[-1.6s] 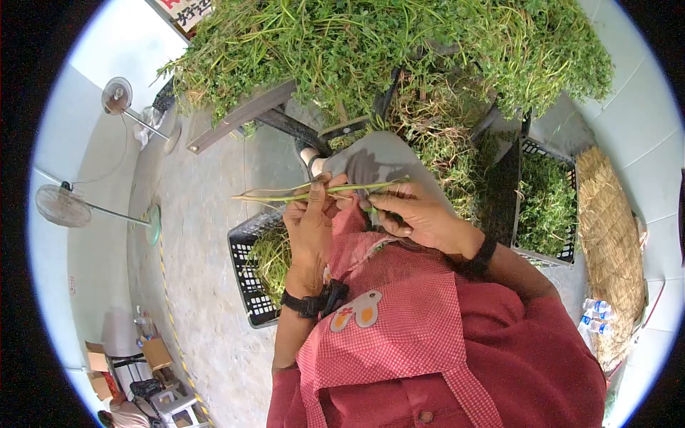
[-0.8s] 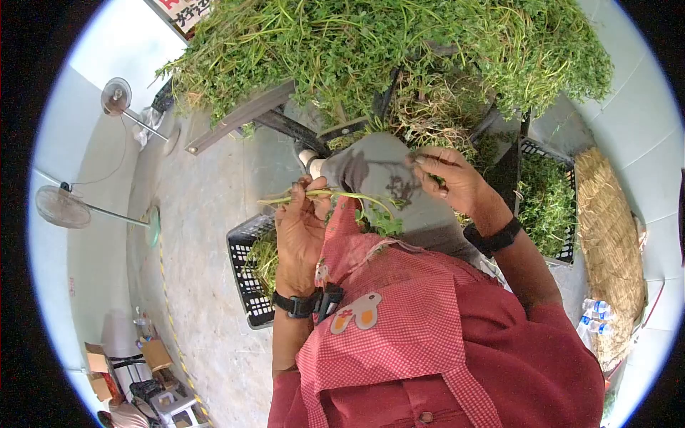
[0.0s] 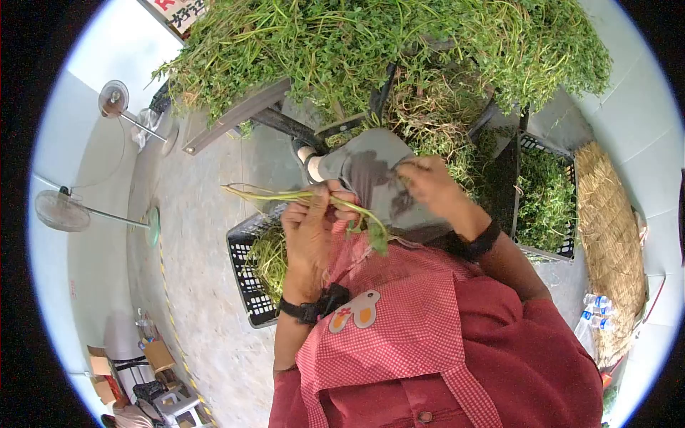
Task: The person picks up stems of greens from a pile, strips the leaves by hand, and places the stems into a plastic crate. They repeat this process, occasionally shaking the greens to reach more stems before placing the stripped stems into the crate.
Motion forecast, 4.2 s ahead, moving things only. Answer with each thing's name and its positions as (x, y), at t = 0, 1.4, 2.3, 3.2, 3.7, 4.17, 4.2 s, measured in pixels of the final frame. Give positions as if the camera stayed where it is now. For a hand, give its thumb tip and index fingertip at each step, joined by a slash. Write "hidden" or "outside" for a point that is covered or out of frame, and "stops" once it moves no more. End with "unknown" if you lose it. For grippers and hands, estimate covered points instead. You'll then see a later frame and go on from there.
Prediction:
thin green stems: (310, 197) (297, 200) (316, 197) hidden hidden hidden hidden
left hand: (322, 191)/(336, 186) (317, 186)/(331, 181) (313, 189)/(326, 182) (264, 261)/(266, 261) (262, 271)/(263, 276) (314, 164)/(316, 160) (320, 154)/(321, 150)
right hand: (400, 173)/(398, 181) (376, 199)/(375, 203) (376, 193)/(375, 201) (527, 201)/(526, 201) (413, 176)/(409, 166) (424, 166)/(420, 163) (425, 167)/(421, 164)

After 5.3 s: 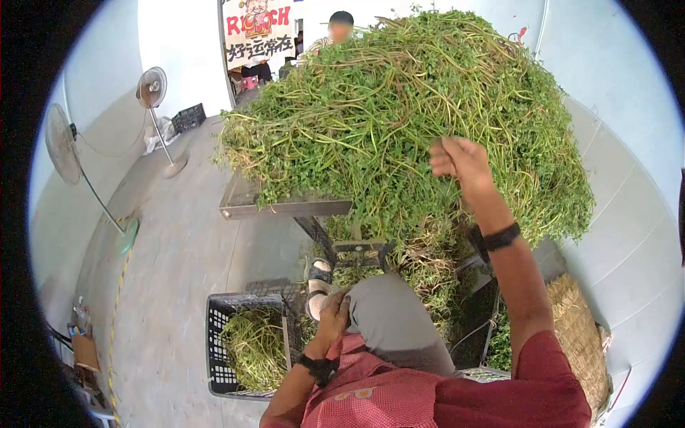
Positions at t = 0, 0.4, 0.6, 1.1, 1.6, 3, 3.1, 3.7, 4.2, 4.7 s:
reddish-brown stem: hidden (399, 97) (427, 107) (467, 136) (476, 217) (405, 346) (408, 346) (382, 321) (389, 310) (382, 306)
left hand: (346, 302)/(348, 290) (348, 306)/(347, 293) (343, 309)/(342, 296) (341, 313)/(341, 302) (360, 311)/(357, 298) (389, 316)/(399, 332) (398, 320)/(403, 337) (331, 279)/(344, 289) (334, 281)/(350, 289) (378, 300)/(393, 302)
right hand: (443, 140)/(434, 145) (400, 116)/(409, 125) (431, 121)/(433, 126) (496, 169)/(495, 167) (494, 250)/(484, 249) (421, 316)/(411, 296) (420, 307)/(408, 287) (466, 276)/(471, 254) (427, 334)/(421, 312) (422, 320)/(416, 307)

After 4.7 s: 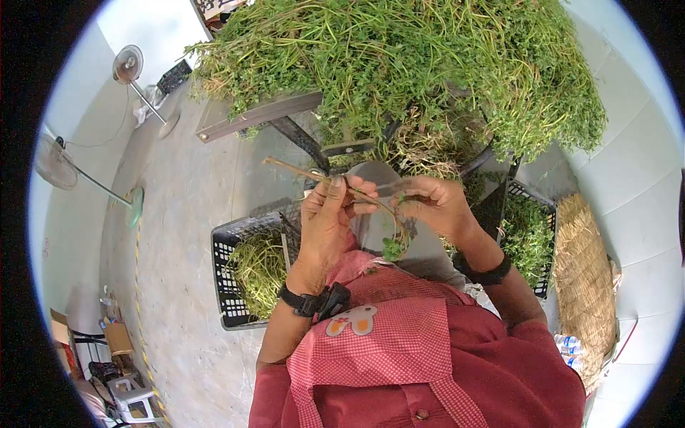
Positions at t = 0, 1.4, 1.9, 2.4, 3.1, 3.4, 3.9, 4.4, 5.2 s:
reddish-brown stem: (348, 189) (362, 195) (361, 198) (369, 202) (353, 194) (350, 195) (353, 209) (360, 199) (348, 191)
right hand: (399, 206)/(392, 191) (401, 208)/(390, 207) (412, 213)/(391, 219) (409, 219)/(388, 227) (410, 211)/(392, 210) (411, 217)/(398, 221) (406, 208)/(397, 211) (404, 231)/(380, 231) (407, 208)/(385, 226)

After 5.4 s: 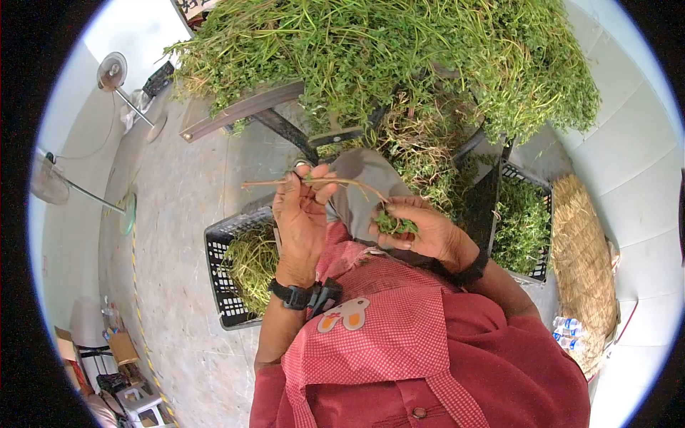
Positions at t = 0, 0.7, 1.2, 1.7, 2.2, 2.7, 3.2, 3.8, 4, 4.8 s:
reddish-brown stem: (326, 181) (326, 198) (327, 195) (326, 197) (305, 203) (382, 163) (325, 144) (303, 218) (300, 230) (288, 216)
long branching green stem: hidden hidden hidden hidden hidden (441, 76) (380, 141) (328, 179) (331, 195) (336, 193)
left hand: (291, 176)/(307, 171) (324, 193)/(344, 189) (324, 191)/(336, 187) (313, 195)/(324, 184) (327, 198)/(330, 181) (381, 146)/(379, 124) (363, 141)/(369, 123) (281, 193)/(300, 182) (277, 207)/(299, 198) (259, 193)/(274, 182)
right hand: (392, 214)/(375, 221) (401, 199)/(394, 205) (408, 198)/(407, 203) (519, 177)/(527, 176) (468, 84)/(460, 88) (455, 111)/(446, 127) (430, 166)/(427, 161) (425, 137)/(439, 106) (365, 143)/(362, 121) (418, 200)/(417, 189)

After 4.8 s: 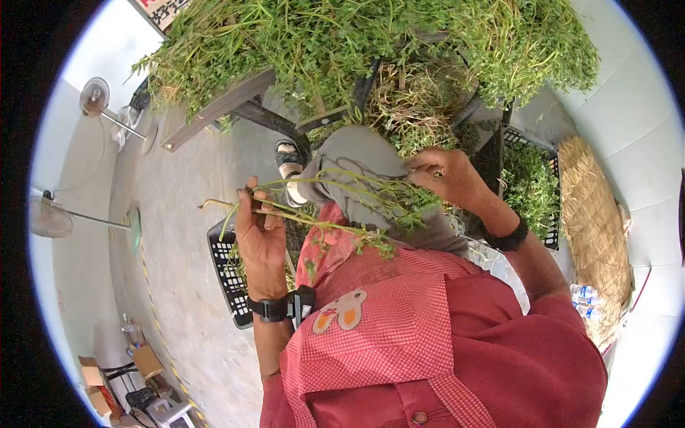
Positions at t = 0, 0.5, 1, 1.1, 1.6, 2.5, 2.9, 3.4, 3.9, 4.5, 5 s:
reddish-brown stem: (273, 213) (267, 209) (277, 209) (284, 211) (274, 202) (279, 206) (277, 209) (283, 213) (284, 215) (282, 203) (288, 209)
long branching green stem: (319, 182) (307, 180) (309, 179) (314, 182) (315, 175) (320, 175) (321, 178) (343, 175) (332, 185) (311, 190) (322, 196)
left hand: (239, 194)/(253, 180) (239, 193)/(252, 180) (250, 193)/(264, 180) (258, 193)/(273, 180) (248, 192)/(261, 180) (249, 192)/(264, 178) (245, 192)/(263, 178) (244, 194)/(259, 181) (246, 193)/(264, 180) (300, 188)/(309, 178) (315, 190)/(327, 187)
right hand: (411, 178)/(409, 166) (356, 219)/(359, 218) (385, 187)/(387, 191) (391, 179)/(392, 187) (383, 199)/(371, 197) (464, 126)/(467, 154) (376, 237)/(384, 234) (499, 130)/(498, 124) (413, 165)/(413, 138) (358, 210)/(364, 211) (375, 203)/(369, 192)

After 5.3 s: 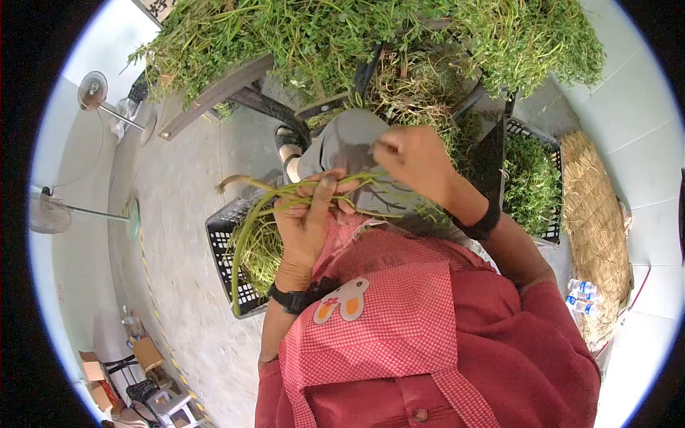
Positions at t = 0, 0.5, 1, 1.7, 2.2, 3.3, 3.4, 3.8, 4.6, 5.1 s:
reddish-brown stem: (294, 196) (279, 193) (279, 195) (285, 195) (284, 204) (296, 198) (293, 196) (279, 194) (302, 198) (301, 186)
long branching green stem: (330, 183) (319, 185) (321, 187) (328, 187) (330, 203) (334, 188) (334, 188) (316, 180) (339, 177) (350, 162)
left hand: (327, 179)/(337, 174) (292, 174)/(310, 167) (293, 176)/(307, 166) (304, 176)/(320, 167) (301, 180)/(319, 174) (326, 178)/(342, 172) (325, 176)/(338, 173) (284, 170)/(301, 162) (313, 173)/(323, 158) (285, 161)/(300, 150)
right hand: (384, 151)/(392, 146) (416, 159)/(408, 156) (383, 212)/(376, 203) (396, 194)/(398, 189) (435, 144)/(433, 144) (387, 170)/(395, 168) (404, 136)/(410, 140) (407, 173)/(402, 167) (394, 168)/(396, 164) (404, 169)/(405, 163)

